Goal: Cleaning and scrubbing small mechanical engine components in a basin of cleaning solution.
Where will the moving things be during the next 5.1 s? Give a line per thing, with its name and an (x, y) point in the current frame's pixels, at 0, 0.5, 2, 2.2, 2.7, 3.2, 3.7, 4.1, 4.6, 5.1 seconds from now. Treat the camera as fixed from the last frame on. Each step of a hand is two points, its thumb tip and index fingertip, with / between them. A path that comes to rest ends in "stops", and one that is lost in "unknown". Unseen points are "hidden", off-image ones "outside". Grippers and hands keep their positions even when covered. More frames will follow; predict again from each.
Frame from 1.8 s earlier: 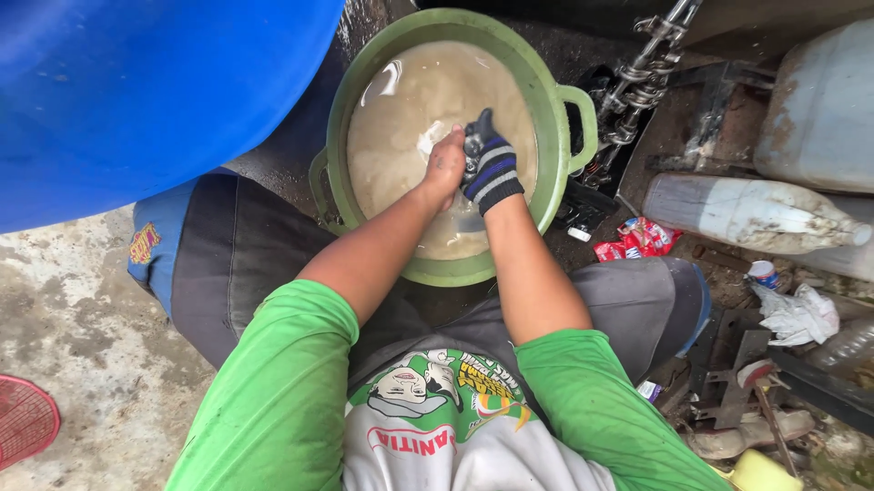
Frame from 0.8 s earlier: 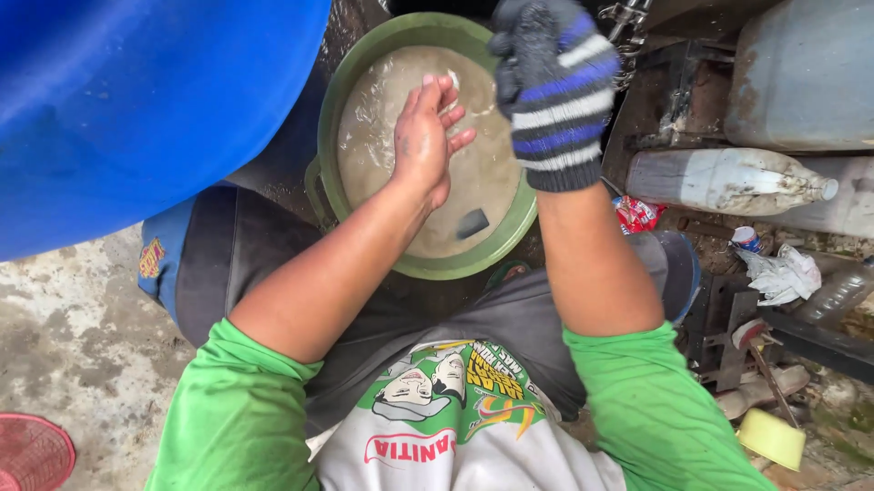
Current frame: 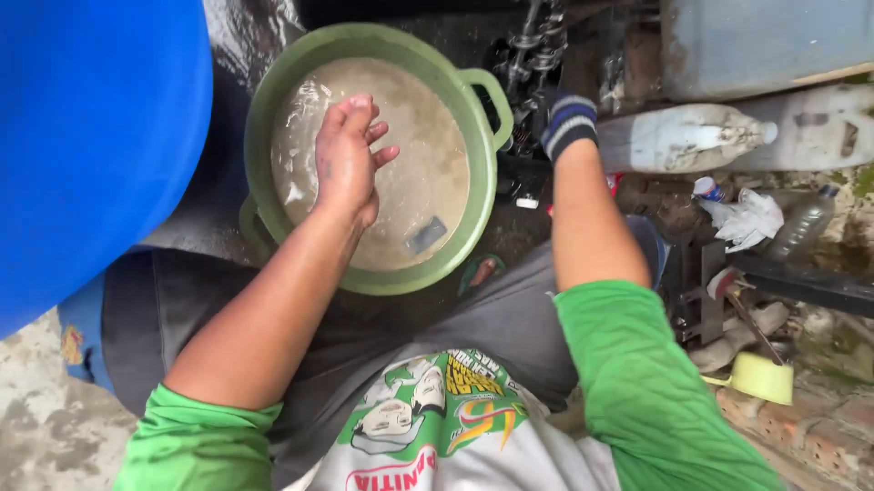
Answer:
left hand: (365, 97)/(371, 96) (350, 86)/(357, 86) (341, 56)/(350, 50) (343, 53)/(355, 51) (352, 52)/(365, 54) (362, 60)/(373, 59) (367, 61)/(377, 60) (375, 65)/(383, 66) (373, 74)/(383, 77) (366, 104)/(402, 92)
right hand: (506, 127)/(508, 113) (512, 114)/(521, 97) (390, 217)/(388, 209) (405, 226)/(407, 224) (353, 242)/(357, 237) (342, 236)/(343, 228) (350, 244)/(348, 240) (367, 253)/(368, 256) (378, 215)/(366, 202) (443, 122)/(416, 106)

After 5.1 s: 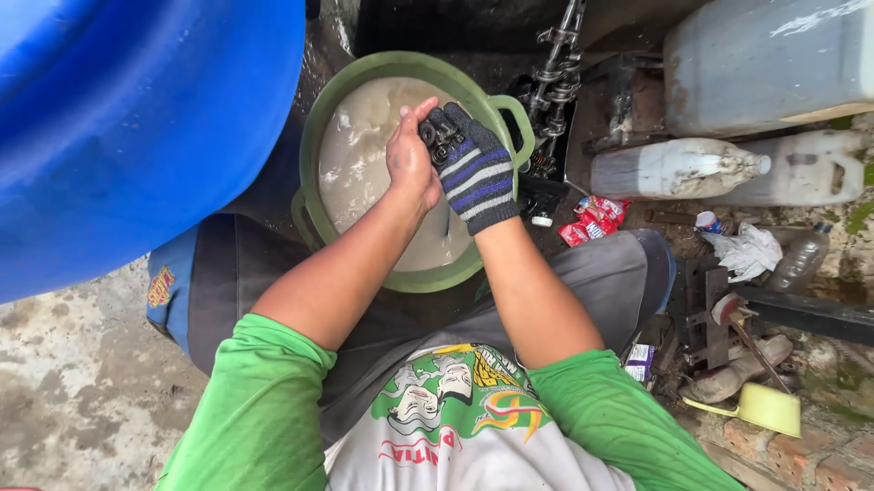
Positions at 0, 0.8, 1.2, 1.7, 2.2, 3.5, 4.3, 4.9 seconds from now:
bunch of small dark metal rings: (441, 140) (435, 162) (424, 169) (408, 169) (406, 150) (398, 160) (383, 152) (385, 152)
left hand: (405, 107)/(438, 99) (409, 126)/(434, 124) (413, 140)/(427, 141) (403, 151)/(414, 146) (398, 134)/(414, 129) (377, 132)/(398, 140) (366, 122)/(381, 130) (370, 118)/(386, 129)
right hand: (473, 128)/(450, 112) (462, 130)/(453, 111) (445, 133)/(437, 118) (476, 123)/(466, 113) (427, 147)/(421, 137) (432, 151)/(433, 153) (428, 178)/(426, 190) (428, 170)/(433, 187)

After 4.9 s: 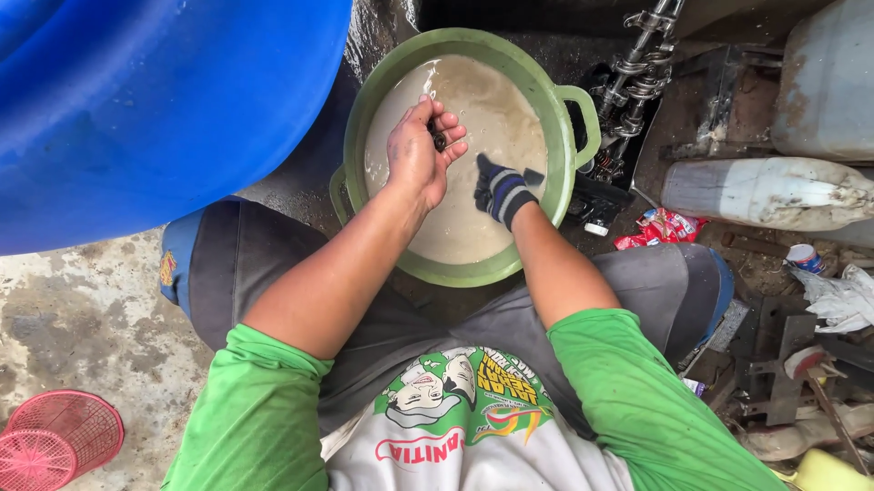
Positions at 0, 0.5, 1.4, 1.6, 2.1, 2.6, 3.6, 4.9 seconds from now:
bunch of small dark metal rings: (437, 135) (437, 132) (439, 127) (441, 119) (429, 128) (443, 130) (487, 135) (492, 136)
bunch of small metal bolts: hidden hidden hidden hidden (477, 155) (486, 152) (509, 142) hidden
left hand: (425, 98)/(440, 110) (424, 93)/(442, 107) (427, 87)/(443, 101) (432, 86)/(454, 90) (428, 106)/(442, 105) (433, 152)/(432, 168) (498, 147)/(504, 123) (488, 145)/(484, 129)
right hand: (482, 155)/(485, 174) (481, 153)/(482, 172) (480, 149)/(482, 170) (469, 164)/(462, 163) (469, 158)/(462, 139) (480, 161)/(473, 170) (557, 111)/(507, 105) (505, 126)/(499, 126)

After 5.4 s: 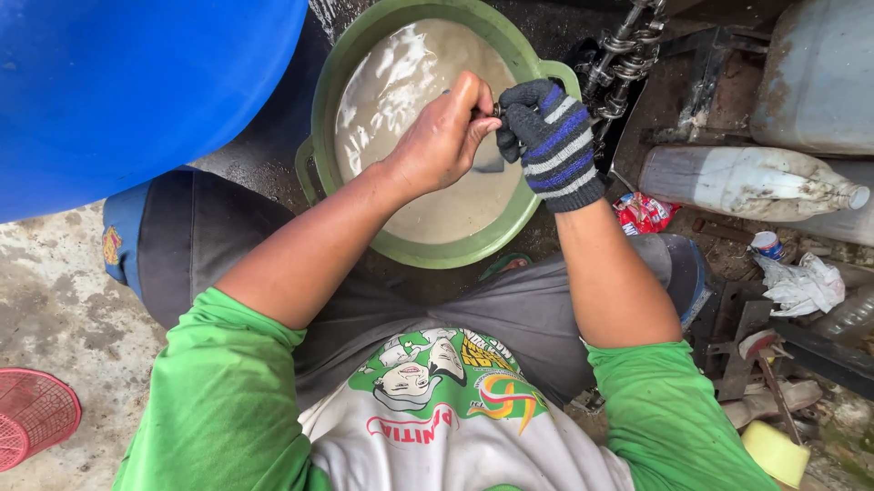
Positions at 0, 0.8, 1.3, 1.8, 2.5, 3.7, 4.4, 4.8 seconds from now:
bunch of small dark metal rings: (493, 110) hidden hidden (493, 110) (423, 78) (450, 107) (445, 124) (454, 118)
bunch of small metal bolts: hidden (519, 154) (515, 144) (511, 136) hidden hidden hidden hidden
left hand: (495, 120)/(481, 108) (503, 131)/(479, 138) (494, 117)/(476, 131) (494, 117)/(479, 129) (457, 57)/(439, 48) (426, 70)/(473, 80) (439, 108)/(455, 108) (435, 155)/(430, 155)
right hand: (513, 103)/(508, 103) (495, 129)/(495, 119) (500, 117)/(502, 130) (554, 80)/(521, 119) (522, 65)/(518, 119) (553, 84)/(548, 86) (462, 118)/(457, 103) (467, 147)/(468, 143)

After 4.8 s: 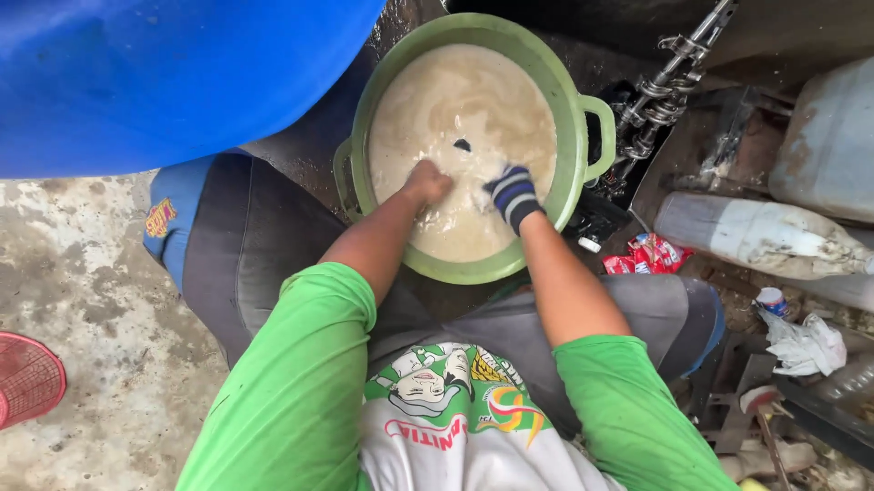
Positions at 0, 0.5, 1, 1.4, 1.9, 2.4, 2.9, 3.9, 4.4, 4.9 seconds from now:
grey scrub brush with white bristles: (462, 145) hidden hidden hidden (533, 103) (570, 89) (541, 126) (580, 91) (548, 139) (513, 148)
bunch of small dark metal rings: (486, 140) (507, 133) (510, 117) (512, 104) (505, 109) (500, 113) (498, 121) (503, 114) (481, 142) hidden
small round metal retainer ring: hidden (529, 130) hidden hidden hidden hidden (527, 106) (536, 108) (513, 135) hidden
left hand: (455, 173)/(450, 172) (538, 145)/(535, 121) (525, 123)/(511, 112) (514, 101)/(508, 100) (518, 119)/(520, 111) (529, 117)/(531, 105) (530, 125)/(533, 108) (535, 120)/(534, 112) (511, 132)/(511, 128) (504, 132)/(510, 137)
right hand: (487, 169)/(488, 164) (543, 123)/(544, 117) (516, 105)/(524, 101) (473, 147)/(465, 131) (548, 92)/(542, 87) (547, 97)/(534, 97) (537, 113)/(541, 115) (571, 95)/(544, 107) (523, 109)/(519, 117) (511, 145)/(534, 89)

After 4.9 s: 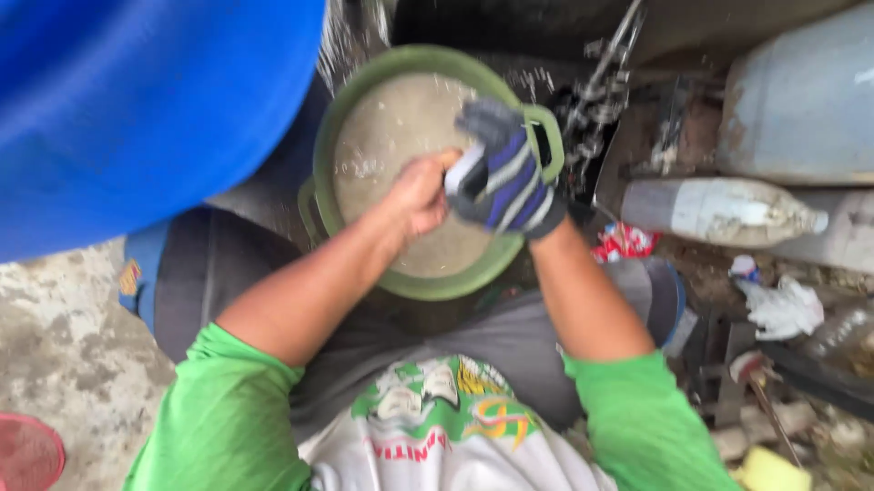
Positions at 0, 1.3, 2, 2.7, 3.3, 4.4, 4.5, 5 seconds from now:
grey scrub brush with white bristles: (464, 168) (513, 155) (490, 143) (504, 150) (501, 143) (607, 142) (594, 139) (501, 137)
left hand: (461, 152)/(467, 156) (494, 163)/(493, 149) (484, 150)/(484, 151) (470, 144)/(483, 146) (470, 144)/(471, 153) (468, 148)/(470, 152) (471, 145)/(477, 151) (476, 158)/(482, 151)
right hand: (462, 165)/(474, 111) (509, 134)/(501, 130) (496, 129)/(491, 135) (544, 109)/(507, 124) (476, 142)/(490, 144) (589, 131)/(590, 146) (578, 121)/(574, 137) (500, 123)/(492, 139)

